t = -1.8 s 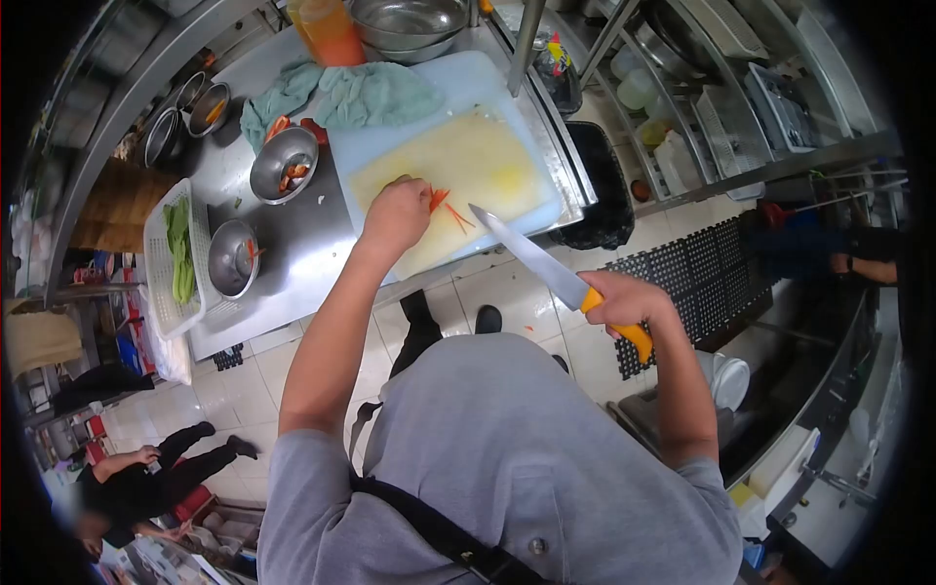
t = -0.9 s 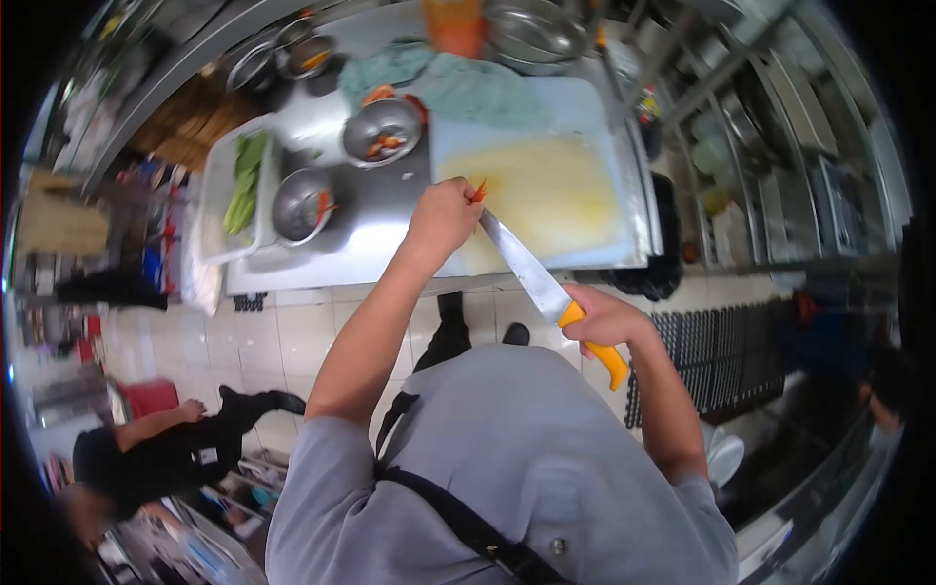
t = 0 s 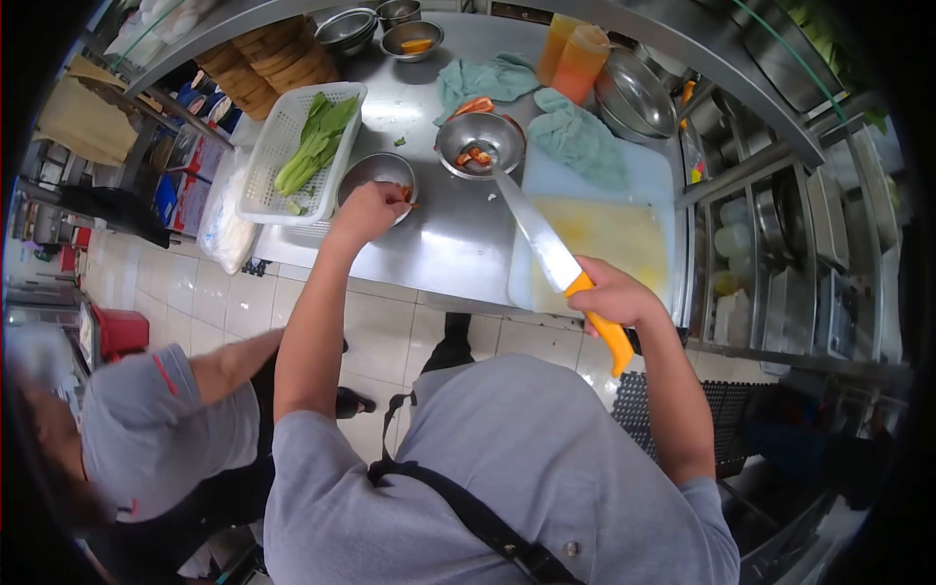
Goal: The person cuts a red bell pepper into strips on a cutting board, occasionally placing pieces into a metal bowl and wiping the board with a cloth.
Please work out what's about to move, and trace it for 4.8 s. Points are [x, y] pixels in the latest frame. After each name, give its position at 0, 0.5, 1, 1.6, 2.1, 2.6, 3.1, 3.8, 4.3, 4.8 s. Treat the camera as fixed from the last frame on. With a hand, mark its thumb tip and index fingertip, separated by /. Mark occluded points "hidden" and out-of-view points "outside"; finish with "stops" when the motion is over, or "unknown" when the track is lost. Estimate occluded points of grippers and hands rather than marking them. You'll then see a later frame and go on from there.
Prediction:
chef's knife with yellow handle: [559, 266] [634, 296] [626, 317] [627, 323] [631, 322] [628, 327] [640, 315] stops
large red bell pepper piece: [474, 107] [474, 107] [524, 144] [597, 210] [602, 244] [601, 245] [604, 240] [583, 252] [598, 248] [602, 255]
left hand: [406, 198]/[401, 198] [388, 185]/[382, 193] [484, 102]/[476, 99] [574, 216]/[586, 211] [601, 250]/[602, 239] [600, 252]/[598, 246] [607, 243]/[603, 233] [541, 176]/[549, 173] [588, 262]/[596, 252] [596, 267]/[604, 254]
right hand: [571, 306]/[554, 276] [628, 342]/[628, 313] [619, 358]/[634, 337] [616, 358]/[621, 336] [628, 357]/[636, 341] [632, 367]/[635, 346] [636, 357]/[643, 339] [632, 356]/[638, 341] [632, 355]/[639, 336] [635, 352]/[647, 332]

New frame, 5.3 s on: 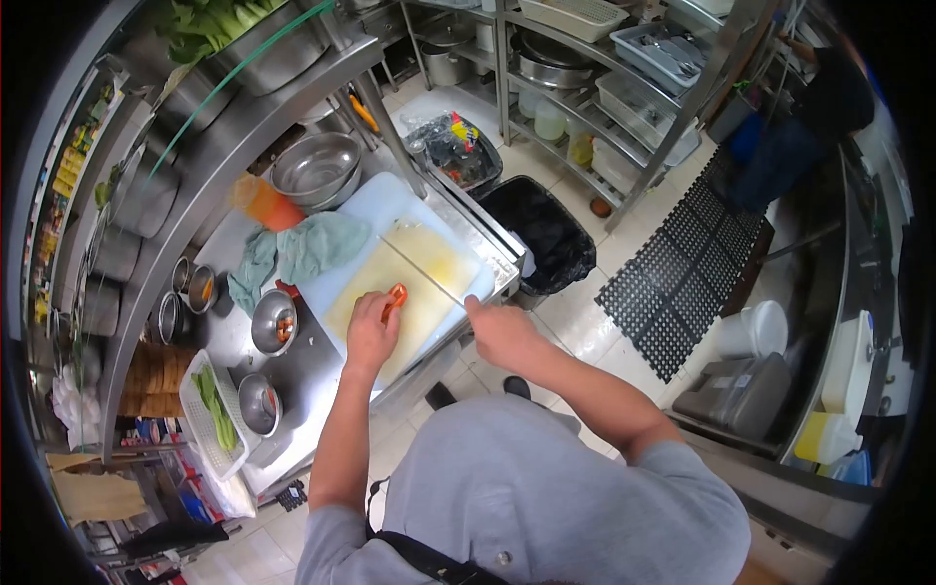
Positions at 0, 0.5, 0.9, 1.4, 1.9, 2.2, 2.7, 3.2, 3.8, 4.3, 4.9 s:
chef's knife with yellow handle: [456, 301] [454, 322] [454, 329] [451, 314] [460, 317] [463, 317] [459, 312] [497, 303] [529, 276] [498, 253] [474, 281]
large red bell pepper piece: [393, 300] [393, 296] [397, 293] [382, 302] [411, 278] [407, 275] [400, 272] [390, 289] [378, 309] stops
small red pepper end trimming: hidden hidden hidden [366, 285] [366, 285] [366, 285] [366, 285] [317, 300] [265, 316] hidden hidden
left hand: [394, 313]/[390, 302] [393, 309]/[391, 299] [396, 305]/[397, 297] [383, 308]/[382, 296] [413, 283]/[409, 277] [410, 279]/[406, 276] [404, 277]/[401, 275] [402, 264]/[404, 257] [292, 305]/[281, 295] [365, 326]/[358, 309] [361, 327]/[358, 312]
right hand: [485, 334]/[478, 313] [489, 352]/[480, 331] [489, 364]/[479, 342] [479, 340]/[475, 324] [490, 349]/[485, 327] [495, 350]/[488, 329] [484, 335]/[482, 322] [516, 327]/[517, 309] [542, 306]/[546, 277] [525, 291]/[517, 274] [502, 301]/[496, 283]

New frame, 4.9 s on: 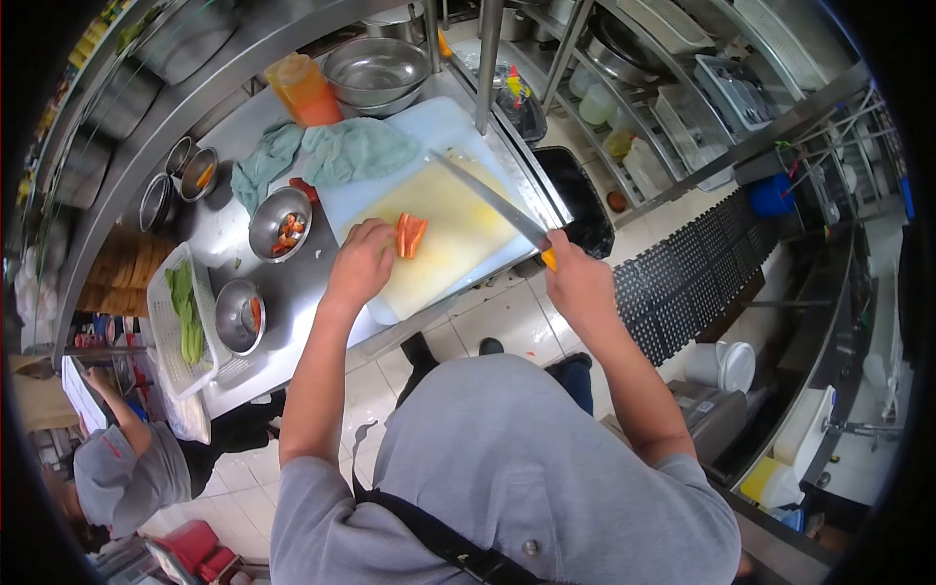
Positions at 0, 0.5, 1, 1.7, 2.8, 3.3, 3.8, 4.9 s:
chef's knife with yellow handle: [532, 234] [513, 271] [507, 265] [498, 290] [488, 302] [479, 308] [468, 307] [444, 286]
large red bell pepper piece: [409, 235] [426, 231] [427, 235] [437, 238] [440, 245] stops
left hand: [388, 251]/[390, 234] [410, 251]/[421, 240] [415, 251]/[420, 241] [431, 237]/[419, 219] [422, 281]/[426, 246] [422, 293]/[427, 249] stops
right hand: [554, 263]/[556, 244] [521, 298]/[528, 283] [514, 280]/[518, 257] [507, 302]/[501, 265] [500, 320]/[495, 286] [488, 330]/[489, 301] [475, 323]/[478, 299] [445, 296]/[449, 270]

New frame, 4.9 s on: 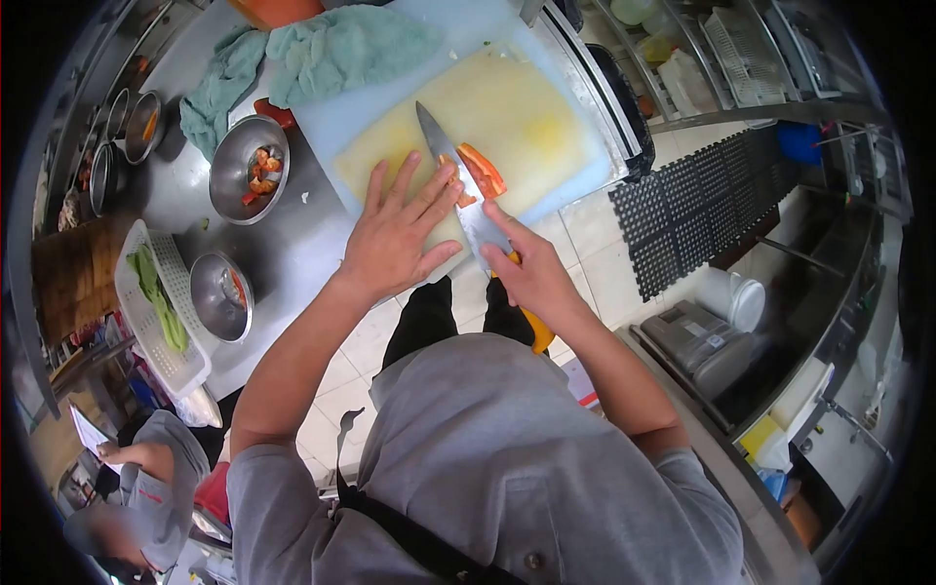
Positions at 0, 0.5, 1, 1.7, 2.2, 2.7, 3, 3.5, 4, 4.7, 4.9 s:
chef's knife with yellow handle: [484, 234] [513, 211] [703, 163] [663, 188] [584, 233] [565, 253] [562, 253] [560, 255] [552, 249] [536, 234] [534, 233]
thin pale pepper membrane scrap: [456, 183] [477, 140] [715, 98] hidden hidden hidden hidden hidden hidden hidden hidden
left hand: [456, 246]/[457, 185] [463, 221]/[473, 148] [697, 142]/[715, 95] [476, 165]/[485, 150] [486, 166]/[452, 142] [479, 171]/[454, 150] [485, 208]/[487, 176] [488, 244]/[489, 188] stops
right hand: [489, 251]/[489, 209] [517, 235]/[514, 176] [708, 176]/[706, 135] [667, 200]/[668, 156] [593, 259]/[588, 204] [577, 276]/[570, 230] [577, 276]/[570, 236] [573, 276]/[569, 235] [565, 277]/[562, 240] [549, 256]/[541, 220] [546, 255]/[538, 217]

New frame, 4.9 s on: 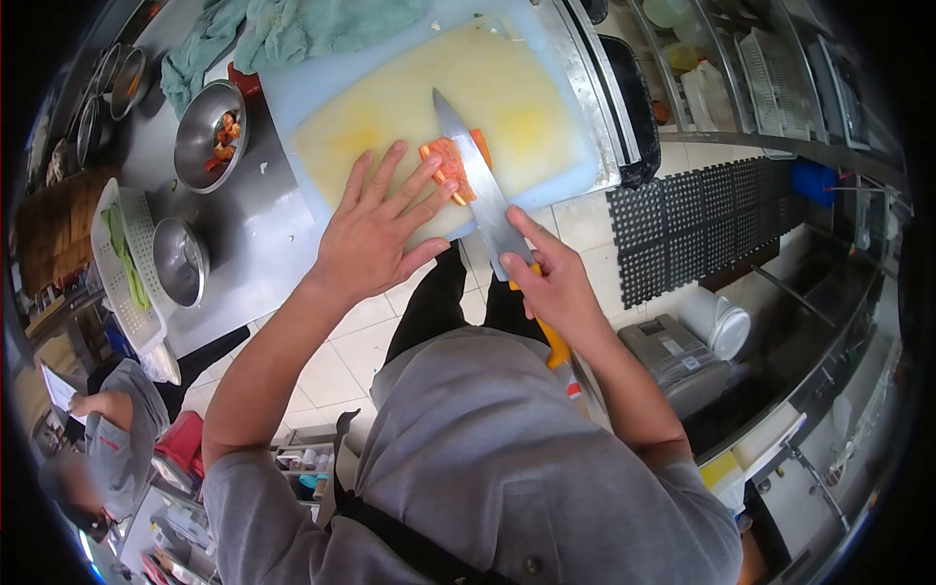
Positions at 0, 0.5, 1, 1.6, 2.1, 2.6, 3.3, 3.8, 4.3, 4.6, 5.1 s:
chef's knife with yellow handle: [500, 234] [499, 240] [491, 236] [457, 222] [596, 177] [667, 173] [592, 194] [544, 239] [544, 243] [547, 249] [549, 239]
large red bell pepper piece: [456, 167] [462, 165] [466, 163] [462, 162] [470, 172] [478, 184] [470, 154] [469, 158] [475, 159] stops
ribbed pepper membrane slice: hidden [446, 171] [446, 172] [438, 164] [590, 95] [716, 138] hidden hidden hidden hidden hidden
left hand: [443, 243]/[450, 183] [443, 242]/[450, 181] [444, 244]/[451, 183] [441, 238]/[445, 177] [544, 192]/[572, 119] [714, 106]/[732, 69] [437, 156]/[429, 152] [451, 166]/[433, 186] [460, 188]/[464, 161] [475, 192]/[473, 165] [464, 190]/[461, 168]
right hand: [509, 261]/[509, 216] [509, 263]/[509, 220] [499, 263]/[499, 216] [458, 239]/[458, 189] [605, 205]/[612, 143] [665, 182]/[669, 191] [593, 212]/[602, 157] [549, 262]/[543, 209] [552, 263]/[549, 211] [555, 268]/[555, 216] [560, 265]/[556, 227]

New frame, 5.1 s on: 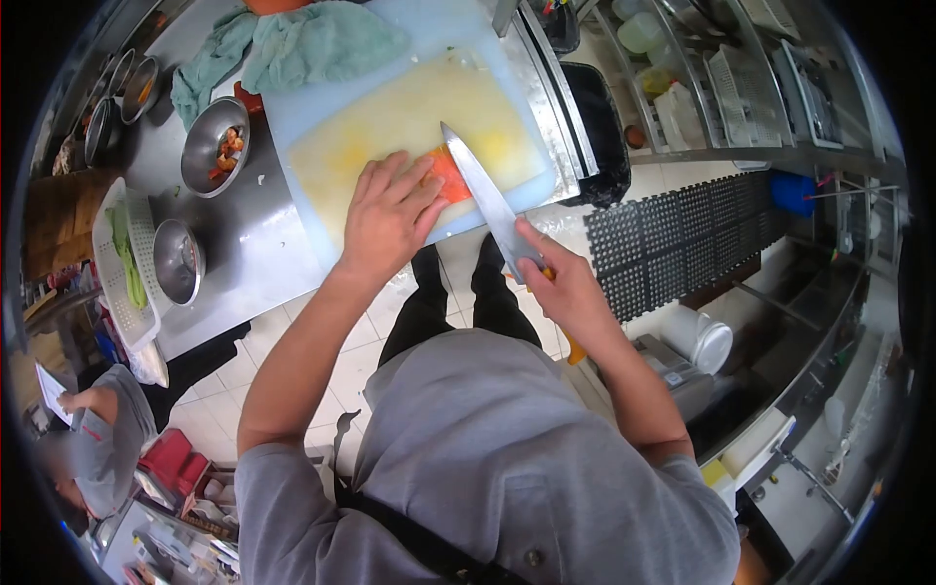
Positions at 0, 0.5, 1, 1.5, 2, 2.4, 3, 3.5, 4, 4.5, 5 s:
chef's knife with yellow handle: [513, 246] [505, 253] [493, 259] [484, 265] [485, 264] [480, 261] [470, 249] [465, 241] [452, 233] [452, 245] [460, 271]
orange pepper flesh slice: hidden hidden hidden hidden hidden hidden hidden [433, 181] [432, 181] [426, 194] [422, 217]
left hand: [436, 202]/[433, 183] [432, 225]/[441, 187] [433, 223]/[435, 191] [420, 245]/[437, 203] [411, 252]/[432, 200] [408, 252]/[433, 203] [408, 249]/[433, 202] [405, 245]/[428, 198] [408, 245]/[430, 198] [409, 239]/[422, 194] [391, 203]/[456, 171]
right hand: [523, 269]/[520, 235] [512, 273]/[510, 235] [501, 283]/[501, 248] [493, 289]/[496, 256] [495, 287]/[499, 250] [488, 285]/[494, 251] [475, 271]/[482, 238] [470, 262]/[474, 229] [458, 249]/[462, 218] [461, 263]/[458, 222] [474, 285]/[462, 244]

